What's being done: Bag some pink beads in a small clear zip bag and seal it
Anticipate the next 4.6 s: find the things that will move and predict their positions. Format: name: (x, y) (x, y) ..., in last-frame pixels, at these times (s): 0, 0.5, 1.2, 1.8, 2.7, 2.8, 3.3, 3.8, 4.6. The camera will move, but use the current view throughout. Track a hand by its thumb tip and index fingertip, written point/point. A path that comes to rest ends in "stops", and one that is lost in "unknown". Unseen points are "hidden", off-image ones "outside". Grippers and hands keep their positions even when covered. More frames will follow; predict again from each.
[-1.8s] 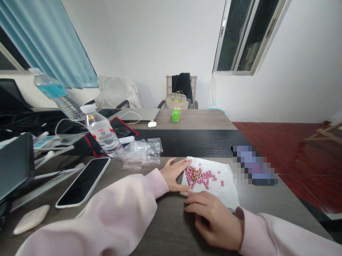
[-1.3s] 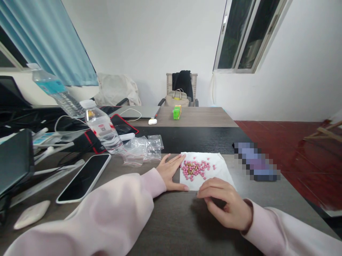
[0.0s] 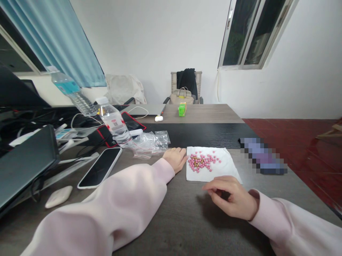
left hand: (188, 156)/(184, 157) (189, 155)/(184, 157) (198, 157)/(192, 157) (191, 147)/(188, 152) (224, 223)/(203, 207) (224, 220)/(205, 206) (223, 219)/(205, 207) (219, 208)/(204, 205) (161, 150)/(160, 149)
right hand: (211, 193)/(203, 194) (210, 191)/(203, 192) (207, 189)/(199, 191) (209, 191)/(202, 193) (210, 204)/(213, 207) (209, 202)/(213, 207) (207, 202)/(212, 208) (207, 205)/(210, 208) (207, 194)/(205, 200)

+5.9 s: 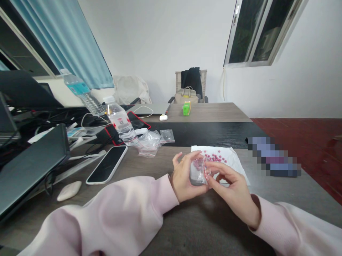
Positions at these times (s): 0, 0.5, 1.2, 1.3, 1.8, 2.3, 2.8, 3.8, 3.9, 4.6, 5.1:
small clear zip bag: (198, 171) (194, 159) (197, 165) (197, 166) (199, 169) (195, 163) (194, 161) (198, 170) (198, 170) (189, 157) (196, 163)
left hand: (208, 184)/(201, 156) (203, 169)/(192, 145) (207, 177)/(199, 154) (208, 178)/(201, 155) (210, 183)/(204, 159) (203, 174)/(197, 154) (202, 173)/(194, 151) (210, 188)/(204, 158) (209, 187)/(204, 158) (201, 167)/(189, 145) (205, 181)/(198, 152)
right hand: (207, 176)/(204, 166) (224, 156)/(226, 150) (221, 160)/(222, 163) (216, 164)/(216, 166) (209, 176)/(203, 172) (221, 155)/(218, 152) (221, 157)/(216, 158) (207, 172)/(203, 169) (207, 172)/(202, 169) (210, 168)/(215, 171) (214, 166)/(216, 170)

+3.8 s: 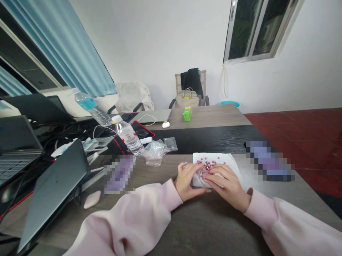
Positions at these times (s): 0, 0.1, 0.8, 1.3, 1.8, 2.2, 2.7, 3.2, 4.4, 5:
small clear zip bag: (200, 178) (200, 177) (191, 167) (198, 172) (198, 174) (200, 178) (196, 172) (194, 171) (190, 159) (200, 169)
left hand: (211, 194)/(205, 166) (210, 193)/(205, 167) (202, 176)/(191, 156) (207, 187)/(199, 162) (208, 188)/(201, 163) (210, 197)/(206, 168) (206, 188)/(198, 161) (204, 183)/(194, 158) (195, 161)/(190, 150) (212, 182)/(203, 158)
right hand: (207, 180)/(204, 178) (207, 181)/(203, 179) (211, 174)/(216, 176) (215, 173)/(216, 176) (213, 174)/(212, 175) (210, 182)/(204, 177) (218, 169)/(217, 167) (219, 170)/(217, 170) (225, 163)/(222, 163) (221, 162)/(221, 162)

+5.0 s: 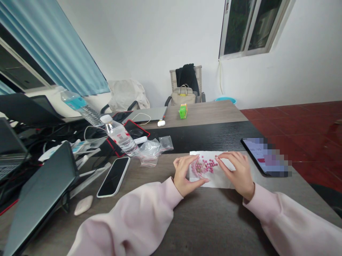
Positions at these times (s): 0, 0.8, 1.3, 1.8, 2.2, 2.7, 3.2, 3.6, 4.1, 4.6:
small clear zip bag: (197, 169) (201, 179) (193, 166) (196, 166) (196, 166) (192, 167) (203, 150) (207, 135) (208, 136) (206, 140)
small bunch of pink beads: hidden hidden hidden hidden hidden hidden (202, 163) (207, 144) (210, 147) (209, 152)
left hand: (209, 182)/(199, 157) (212, 197)/(209, 168) (203, 172)/(192, 154) (204, 174)/(195, 155) (206, 175)/(195, 155) (202, 173)/(193, 154) (202, 145)/(198, 139) (204, 127)/(204, 129) (201, 128)/(203, 131) (204, 131)/(207, 136)
right hand: (218, 160)/(218, 160) (217, 173)/(209, 165) (211, 165)/(209, 162) (204, 165)/(205, 165) (205, 163)/(204, 163) (195, 168)/(191, 162) (208, 144)/(206, 138) (217, 129)/(215, 129) (217, 128)/(218, 133) (215, 131)/(215, 139)

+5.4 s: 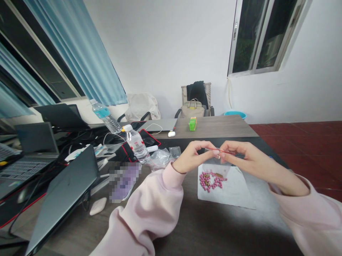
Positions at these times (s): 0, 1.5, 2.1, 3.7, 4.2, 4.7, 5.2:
small clear zip bag: (217, 164) (218, 163) (219, 158) (234, 146) (237, 148) (237, 147) (236, 145)
small clear zip bag: (175, 152) (175, 152) (175, 152) (175, 152) (177, 151) (180, 151) (211, 149)
small bunch of pink beads: (217, 175) (216, 173) (220, 168) (234, 147) (235, 148) hidden hidden
left hand: (221, 154)/(220, 157) (221, 154)/(219, 155) (218, 151)/(217, 150) (221, 155)/(236, 157) (192, 153)/(190, 147) (180, 150)/(180, 152) (213, 158)/(218, 151)
right hand: (218, 156)/(221, 162) (219, 156)/(219, 159) (225, 154)/(225, 157) (247, 157)/(237, 156) (245, 149)/(238, 142) (226, 154)/(220, 151) (216, 156)/(213, 161)

